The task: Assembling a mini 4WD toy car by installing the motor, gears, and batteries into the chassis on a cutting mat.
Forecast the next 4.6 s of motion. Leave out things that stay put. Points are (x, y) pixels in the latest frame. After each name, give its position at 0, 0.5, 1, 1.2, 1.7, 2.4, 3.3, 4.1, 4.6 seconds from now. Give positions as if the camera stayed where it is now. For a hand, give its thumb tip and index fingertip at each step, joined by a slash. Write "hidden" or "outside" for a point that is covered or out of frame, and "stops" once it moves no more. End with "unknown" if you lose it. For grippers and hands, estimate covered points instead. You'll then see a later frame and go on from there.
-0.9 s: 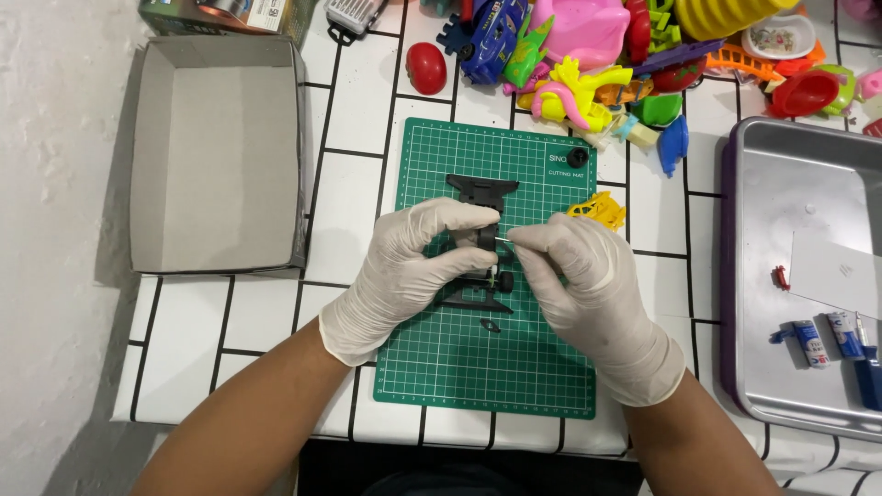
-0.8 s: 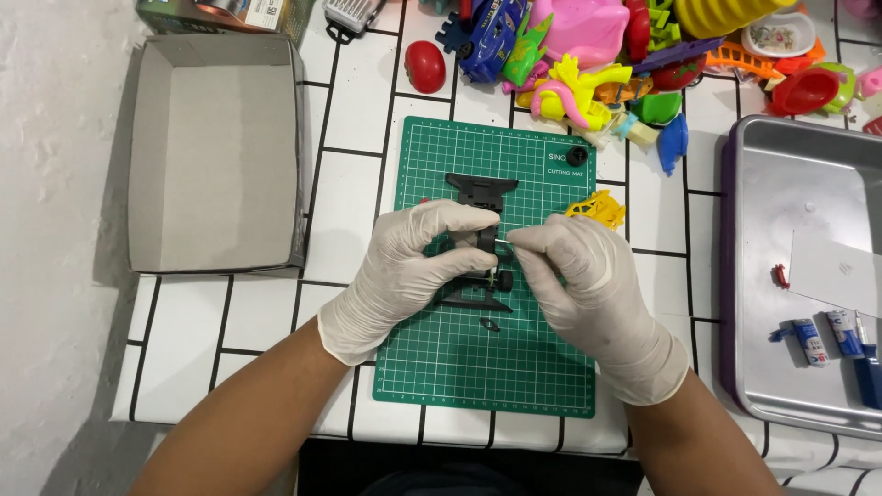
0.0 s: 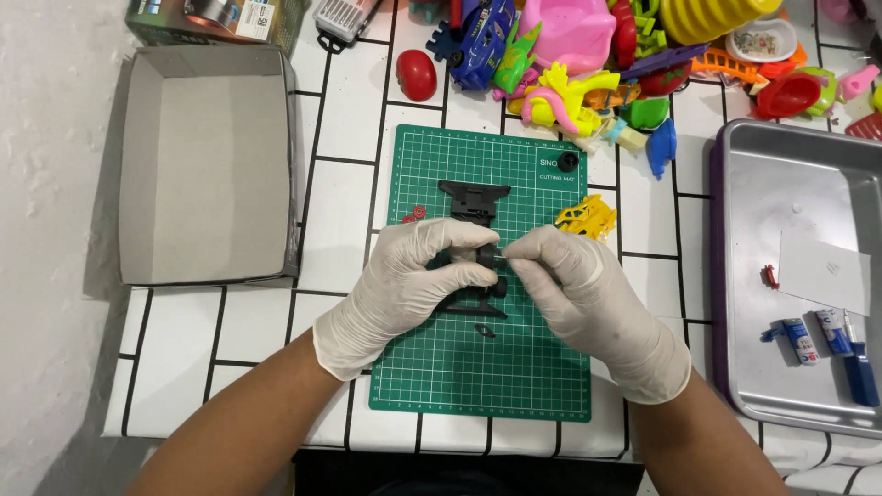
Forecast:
black toy car chassis: (469, 251) (469, 251) (469, 251) (469, 251) (469, 251) (476, 249) (495, 238) (470, 226) (465, 230)
black toy wheel: (487, 256) (489, 256) (441, 202) (473, 226) (549, 203) (549, 201) (557, 195) (597, 197) (579, 228)
thin metal axle: (503, 258) (503, 258) (457, 191) (483, 187) (543, 178) (539, 172) (545, 160) (584, 169) (538, 198)
left hand: (501, 278)/(497, 235) (503, 276)/(499, 237) (462, 212)/(445, 184) (484, 228)/(482, 202) (455, 209)/(449, 189) (465, 245)/(444, 242) (479, 235)/(472, 189) (475, 210)/(474, 162) (460, 204)/(460, 148)
right hand: (515, 252)/(503, 254) (514, 257)/(500, 260) (540, 223)/(542, 187) (486, 252)/(491, 212) (543, 207)/(559, 187) (544, 205)/(545, 185) (553, 194)/(555, 177) (595, 198)/(600, 177) (585, 230)/(577, 206)

